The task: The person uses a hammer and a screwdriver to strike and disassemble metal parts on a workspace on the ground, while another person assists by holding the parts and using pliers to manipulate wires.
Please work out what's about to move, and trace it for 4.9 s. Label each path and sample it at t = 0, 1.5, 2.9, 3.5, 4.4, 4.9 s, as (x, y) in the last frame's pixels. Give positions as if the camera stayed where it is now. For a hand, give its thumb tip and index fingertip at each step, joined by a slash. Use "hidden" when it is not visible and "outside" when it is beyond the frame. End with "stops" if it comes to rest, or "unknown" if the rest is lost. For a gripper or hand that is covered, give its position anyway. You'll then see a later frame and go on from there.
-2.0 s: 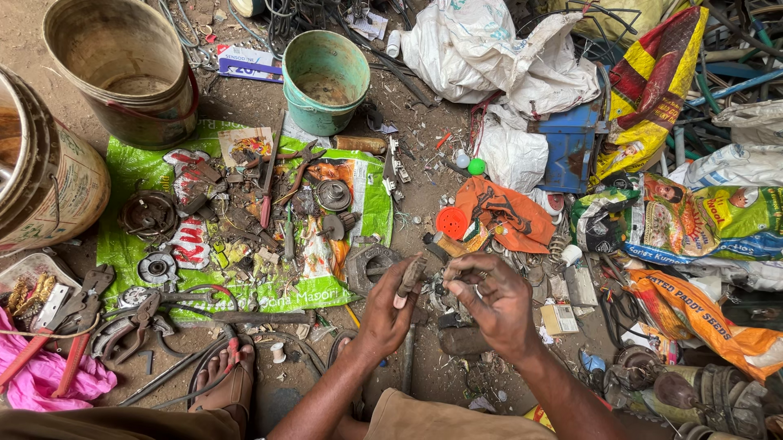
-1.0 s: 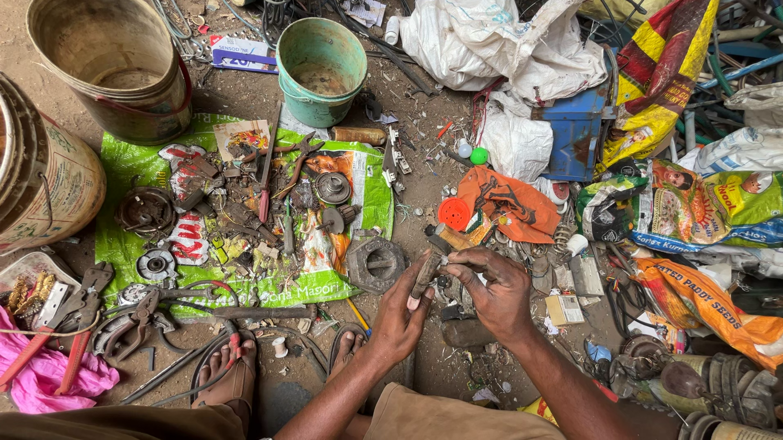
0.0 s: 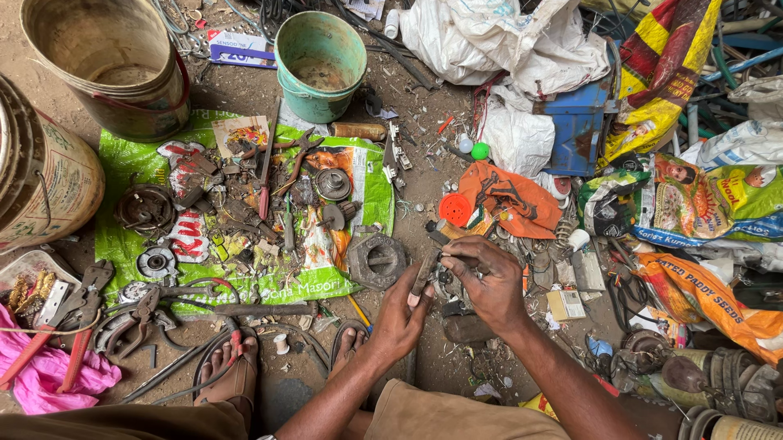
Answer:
pink-handled pliers: (418, 284) (344, 284) (346, 275) (343, 272) (309, 265) (328, 297)
metal hammer: (411, 367) (388, 282) (385, 277) (388, 279) (407, 300) (412, 311)
left hand: (433, 289)/(427, 261) (344, 302)/(339, 290) (347, 291)/(339, 285) (342, 295)/(332, 282) (317, 281)/(306, 270) (335, 292)/(340, 292)
right hand: (445, 262)/(448, 250) (383, 294)/(391, 265) (385, 285)/(395, 262) (385, 292)/(392, 267) (398, 300)/(403, 281) (370, 280)/(377, 256)

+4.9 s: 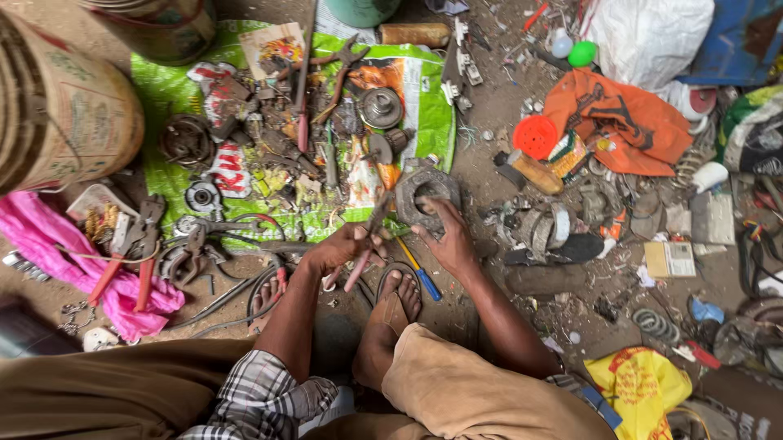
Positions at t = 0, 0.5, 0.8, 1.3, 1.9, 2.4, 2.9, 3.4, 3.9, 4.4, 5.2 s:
pink-handled pliers: (368, 242) (384, 252) (345, 224) (330, 226) (336, 217) stops
metal hammer: (463, 266) (467, 279) (470, 286) stops
hexagonal iron weight: (428, 196) (428, 196) (428, 196) (442, 203) (432, 203) (445, 192) (445, 192) (445, 192) (445, 192) (441, 206) (440, 194)
left hand: (376, 238)/(382, 237) (388, 267)/(386, 267) (360, 240)/(363, 235) (388, 209)/(387, 198) (391, 209)/(392, 200) (390, 210)/(386, 197) (378, 124)/(369, 129) (255, 70)/(260, 63) (290, 259)/(290, 239) (264, 247)/(266, 222) (280, 218)/(283, 207)
right hand: (415, 228)/(424, 199) (425, 216)/(420, 213) (422, 217)/(419, 204) (440, 238)/(443, 223) (433, 203)/(428, 195) (399, 186)/(389, 185) (393, 193)/(394, 194) (370, 170)/(368, 161) outside (436, 202)/(432, 169) (451, 240)/(433, 179)

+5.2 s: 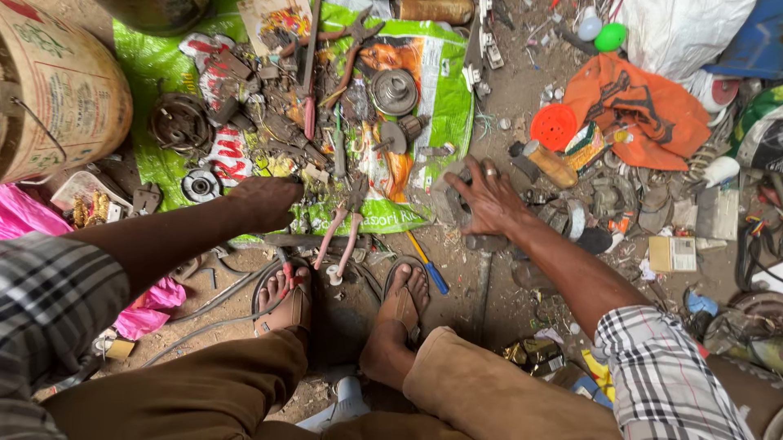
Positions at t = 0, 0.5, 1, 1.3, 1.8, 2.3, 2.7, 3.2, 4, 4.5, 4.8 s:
grey disc with shaft: (393, 137) (393, 137) (393, 137) (408, 138) (477, 130) (476, 136) stops
round ridged metal pulley: (394, 92) (394, 92) (394, 92) (394, 92) (394, 92) (394, 92) (395, 93) (430, 125) stops
left hand: (286, 217)/(289, 203) (392, 258)/(394, 205) (341, 250)/(347, 236) (286, 259)/(294, 237) (271, 262)/(281, 240) (273, 243)/(272, 235) (277, 239)/(278, 226) (271, 242)/(273, 233) (274, 240)/(278, 233) (278, 239)/(280, 233) (297, 216)/(291, 189)
right hand: (463, 240)/(447, 175) (463, 238)/(443, 177) (414, 170)/(404, 129) (406, 135)/(394, 122) (472, 144)/(472, 120) (427, 147)/(420, 129) (406, 113)/(390, 84) (371, 148)/(365, 127) (370, 164)/(362, 149) (362, 159)/(357, 151) (322, 199)/(317, 193)

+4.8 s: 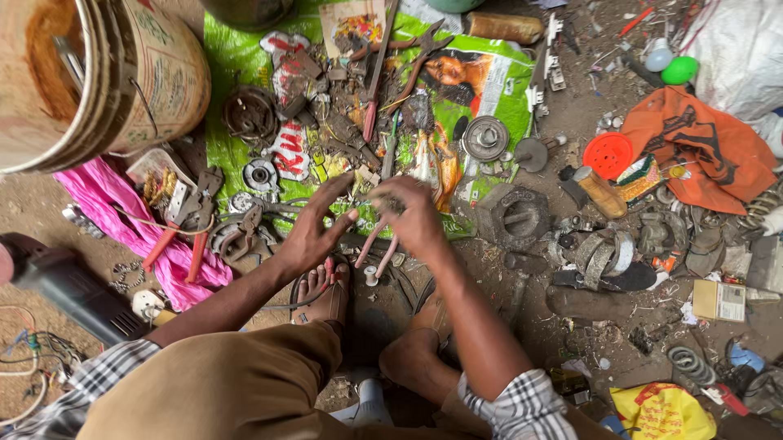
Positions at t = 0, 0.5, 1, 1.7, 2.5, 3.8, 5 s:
pink-handled pliers: (384, 235) (391, 225) (436, 219) (554, 390) (480, 393) (489, 407) (530, 398)
short yellow-green wire piece: (382, 199) (362, 232) (412, 287) (486, 381) (485, 396) (453, 351) (485, 350)
left hand: (357, 213)/(352, 187) (361, 228)/(367, 224) (400, 292)/(406, 280) (486, 388)/(483, 370) (478, 391)/(478, 375) (471, 389)/(424, 379) (496, 393)/(475, 373)
right hand: (378, 199)/(375, 193) (389, 249)/(404, 238) (419, 277)/(414, 267) (511, 436)/(499, 428) outside outside/(487, 423) (544, 426)/(523, 410)

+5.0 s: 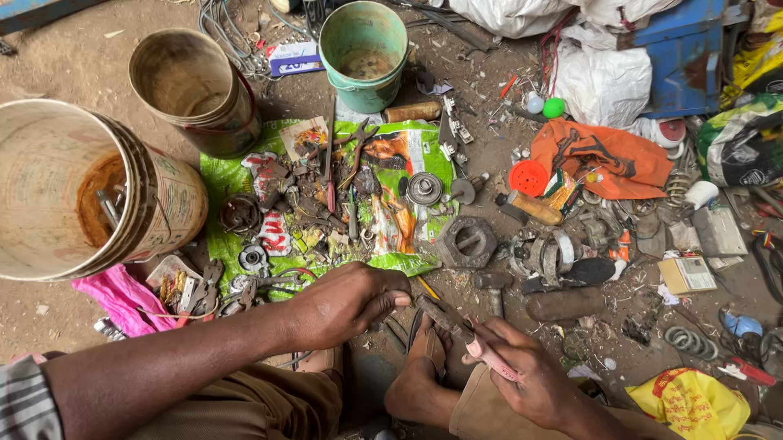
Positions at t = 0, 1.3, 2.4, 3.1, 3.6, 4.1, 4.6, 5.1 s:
pink-handled pliers: (471, 342) (453, 330) (451, 333) (469, 332) (466, 318) (453, 331) (451, 330) (447, 328)
short yellow-green wire piece: (414, 299) (436, 255) (423, 280) (437, 277) (410, 255) (412, 260) (422, 264) (417, 269)
left hand: (406, 303)/(399, 304) (393, 304)/(420, 261) (393, 287)/(401, 259) (439, 287)/(429, 304) (415, 271)/(415, 277) (408, 272)/(414, 264) (408, 276)/(417, 256) (411, 281)/(408, 262)
right hand: (491, 365)/(467, 351) (433, 369)/(422, 339) (439, 364)/(427, 361) (460, 348)/(444, 342) (450, 350)/(441, 320) (444, 374)/(424, 346) (441, 371)/(422, 344) (444, 358)/(432, 331)

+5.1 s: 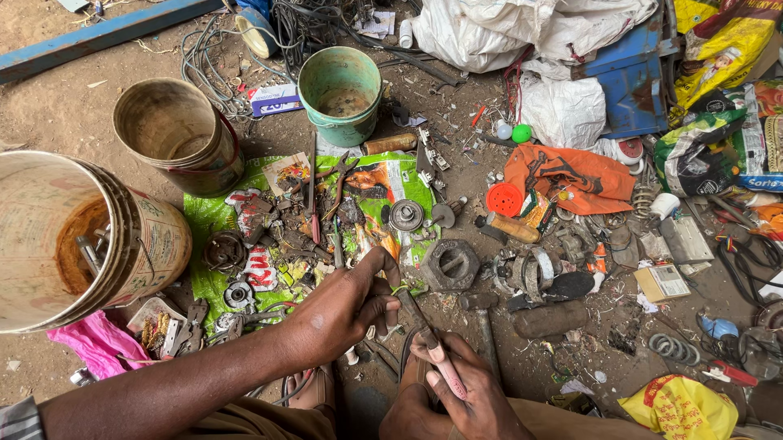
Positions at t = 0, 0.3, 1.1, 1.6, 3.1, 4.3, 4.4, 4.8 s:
pink-handled pliers: (433, 346) (434, 343) (421, 283) (411, 298) (412, 298) (434, 305) (443, 306) (446, 305)
metal hammer: (487, 336) (487, 336) (487, 336) (487, 328) (471, 274) (487, 312) hidden hidden
short yellow-green wire piece: (399, 290) (397, 285) hidden hidden hidden (451, 270) (462, 273) (468, 278)
left hand: (393, 301)/(389, 283) (403, 303)/(398, 269) (432, 289)/(417, 276) (415, 306)/(408, 311) (416, 311)/(403, 314) (437, 316)/(432, 310) (443, 320)/(439, 310) (445, 321)/(445, 299)
right hand: (433, 376)/(419, 350) (439, 375)/(424, 360) (487, 331)/(496, 328) (481, 351)/(493, 345) (469, 305)/(481, 277) (483, 319)/(495, 301) (477, 294)/(484, 273) (473, 285)/(474, 276)

